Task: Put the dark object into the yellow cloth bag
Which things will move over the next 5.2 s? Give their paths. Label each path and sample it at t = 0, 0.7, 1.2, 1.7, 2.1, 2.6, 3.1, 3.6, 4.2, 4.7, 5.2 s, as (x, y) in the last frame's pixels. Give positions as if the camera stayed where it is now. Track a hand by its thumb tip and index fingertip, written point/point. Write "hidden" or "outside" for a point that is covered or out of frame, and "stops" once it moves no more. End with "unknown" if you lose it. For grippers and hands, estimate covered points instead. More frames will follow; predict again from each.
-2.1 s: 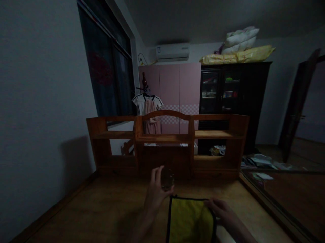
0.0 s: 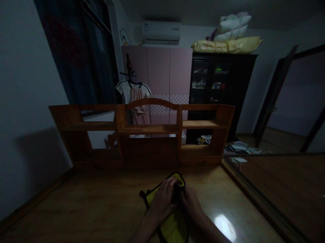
left hand: (176, 201)/(177, 181) (173, 198)/(176, 180) (176, 199)/(175, 179) (176, 200)/(176, 180) (177, 202)/(176, 181) (178, 204)/(177, 181) (178, 202)/(176, 181) (178, 204)/(176, 181) (172, 198)/(176, 180) (171, 199)/(177, 181) (168, 197)/(177, 179)
right hand: (182, 190)/(177, 190) (182, 190)/(183, 174) (181, 186)/(181, 175) (182, 190)/(177, 175) (183, 189)/(178, 175) (182, 186)/(178, 175) (179, 187)/(177, 174) (179, 187)/(177, 174) (179, 191)/(178, 174) (179, 193)/(176, 180) (181, 187)/(177, 179)

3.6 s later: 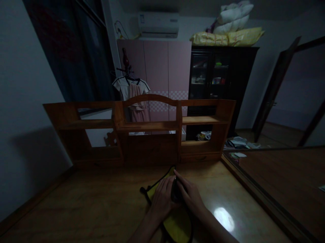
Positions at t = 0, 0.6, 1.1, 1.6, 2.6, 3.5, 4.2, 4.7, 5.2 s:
left hand: (179, 200)/(176, 177) (173, 193)/(176, 176) (171, 195)/(177, 178) (169, 193)/(177, 176) (171, 193)/(179, 177) (171, 191)/(176, 175) (175, 195)/(176, 176) (173, 195)/(177, 178) (177, 197)/(175, 177)
right hand: (180, 183)/(177, 170) (180, 187)/(178, 170) (179, 189)/(176, 176) (181, 183)/(177, 175) (178, 186)/(175, 176) (181, 185)/(178, 181) (179, 186)/(175, 180) (180, 188)/(177, 176) (181, 185)/(179, 184)

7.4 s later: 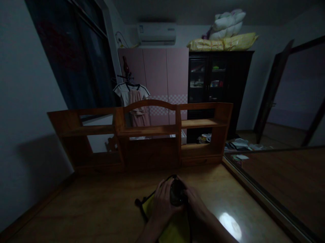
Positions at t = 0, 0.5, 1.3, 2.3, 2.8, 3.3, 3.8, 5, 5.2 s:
small round dark glass object: (177, 192) (178, 196) (178, 195) (178, 198) (177, 196) (177, 198) stops

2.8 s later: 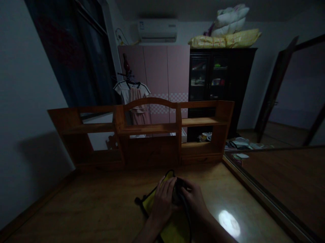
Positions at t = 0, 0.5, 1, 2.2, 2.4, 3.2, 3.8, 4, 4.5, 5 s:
left hand: (179, 199)/(177, 180) (181, 201)/(176, 181) (180, 201)/(178, 182) (183, 203)/(179, 182) (182, 203)/(178, 182) (183, 204)/(179, 182) (183, 204)/(180, 183) (184, 204)/(180, 182) (180, 199)/(176, 180) (181, 201)/(177, 180)
right hand: (180, 187)/(177, 178) (179, 186)/(176, 181) (180, 188)/(176, 182) (183, 187)/(177, 185) (182, 187)/(177, 185) (179, 190)/(177, 181) (181, 193)/(179, 179) (182, 191)/(178, 180) (184, 183)/(178, 179) (181, 185)/(177, 175)

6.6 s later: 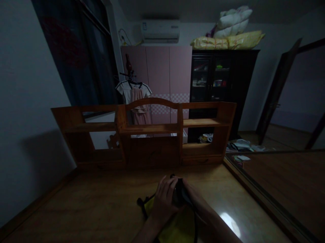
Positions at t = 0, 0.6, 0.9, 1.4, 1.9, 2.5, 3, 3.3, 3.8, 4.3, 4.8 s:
left hand: (183, 201)/(178, 180) (181, 201)/(177, 179) (181, 202)/(180, 180) (183, 204)/(180, 181) (182, 203)/(178, 180) (183, 207)/(180, 181) (179, 203)/(181, 181) (179, 201)/(181, 179) (172, 202)/(180, 183) (172, 203)/(184, 184) (177, 200)/(178, 181)
right hand: (184, 180)/(176, 178) (181, 188)/(177, 180) (179, 189)/(178, 181) (180, 188)/(177, 186) unknown

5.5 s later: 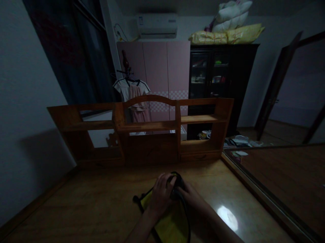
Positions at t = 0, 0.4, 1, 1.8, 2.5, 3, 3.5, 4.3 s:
yellow cloth with black trim: (169, 213) (172, 214) (170, 213) (176, 211) (168, 210) (169, 211) stops
left hand: (177, 195)/(177, 177) (178, 196)/(175, 176) (176, 194)/(174, 176) (177, 192)/(176, 173) (167, 184)/(168, 168) (167, 185)/(171, 171) (171, 187)/(182, 180) (170, 191)/(178, 174)
right hand: (177, 187)/(174, 178) (178, 183)/(175, 181) (176, 191)/(173, 180) (180, 183)/(177, 179) (175, 194)/(173, 179) (176, 186)/(173, 179) unknown

